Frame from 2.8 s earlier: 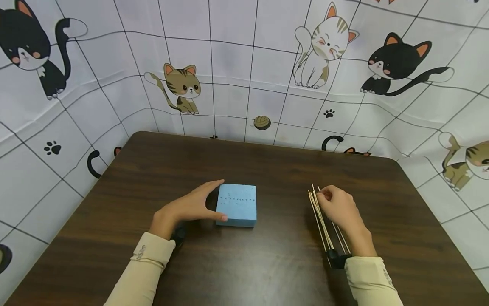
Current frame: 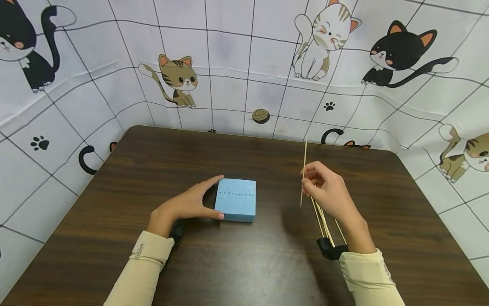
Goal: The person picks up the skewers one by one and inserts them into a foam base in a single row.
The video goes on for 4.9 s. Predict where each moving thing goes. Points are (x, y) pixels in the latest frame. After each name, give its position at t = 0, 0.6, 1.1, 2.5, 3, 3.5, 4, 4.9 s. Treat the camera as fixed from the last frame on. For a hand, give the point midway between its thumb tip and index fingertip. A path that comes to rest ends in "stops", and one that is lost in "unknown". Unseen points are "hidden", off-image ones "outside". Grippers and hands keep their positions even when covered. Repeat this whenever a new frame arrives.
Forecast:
thin wooden skewer: (304, 173) (265, 162) (234, 157) (224, 171) stops
right hand: (299, 179) (260, 170) (229, 166) (219, 182) (240, 172) (304, 173) (325, 194) (327, 211)

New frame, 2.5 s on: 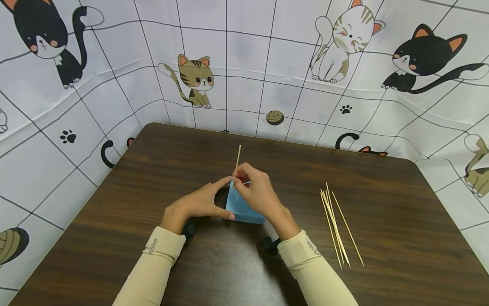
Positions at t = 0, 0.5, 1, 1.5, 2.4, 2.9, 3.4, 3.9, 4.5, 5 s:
thin wooden skewer: (348, 228) (348, 228) (348, 228) (348, 228) (348, 225) (349, 226) (352, 213) (328, 180) (280, 160) (252, 160)
right hand: (232, 179) (253, 170) (317, 176) (338, 198) (339, 216) (340, 219) (345, 203) (324, 178) (276, 159) (249, 159)

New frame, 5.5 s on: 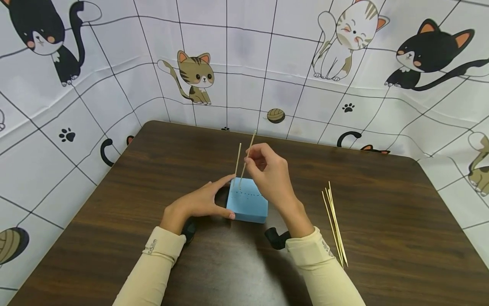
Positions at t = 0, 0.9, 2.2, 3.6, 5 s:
thin wooden skewer: (248, 159) (241, 167) stops
thin wooden skewer: hidden hidden hidden (337, 223) (340, 192)
right hand: (244, 157) (238, 167) (293, 181) (331, 216) (338, 195)

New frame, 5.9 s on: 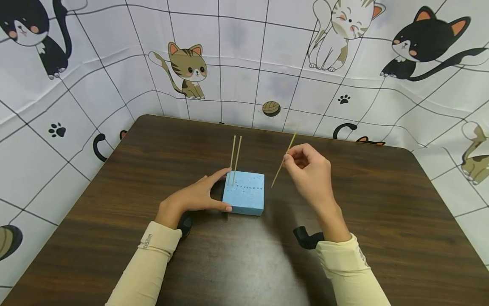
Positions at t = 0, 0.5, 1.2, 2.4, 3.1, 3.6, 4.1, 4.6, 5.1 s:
thin wooden skewer: (283, 161) (250, 156) (247, 156) (243, 162) stops
right hand: (283, 156) (248, 156) (244, 158) (239, 166) (251, 164) (300, 165) (322, 190) (329, 204) (328, 211)

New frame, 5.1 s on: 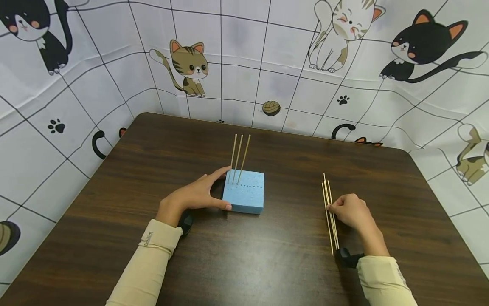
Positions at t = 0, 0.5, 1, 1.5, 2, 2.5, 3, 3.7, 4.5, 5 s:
thin wooden skewer: (333, 214) (337, 209) (322, 182) (294, 163) (275, 153) (254, 152) (253, 150) (250, 156) stops
right hand: (327, 210) (332, 202) (317, 176) (290, 158) (270, 153) (250, 150) (248, 152) (247, 158) (246, 160) (271, 163)

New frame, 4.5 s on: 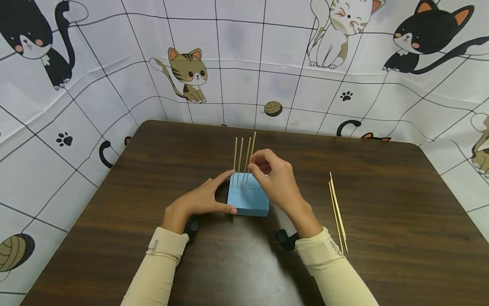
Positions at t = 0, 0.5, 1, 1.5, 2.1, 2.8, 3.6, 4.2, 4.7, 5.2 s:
thin wooden skewer: hidden hidden hidden hidden (340, 212) (340, 212) (342, 192) (299, 163) (266, 155) (257, 158)
right hand: (248, 164) (274, 165) (313, 174) (329, 189) (329, 203) (333, 204) (337, 179) (297, 154) (264, 151) (255, 153)

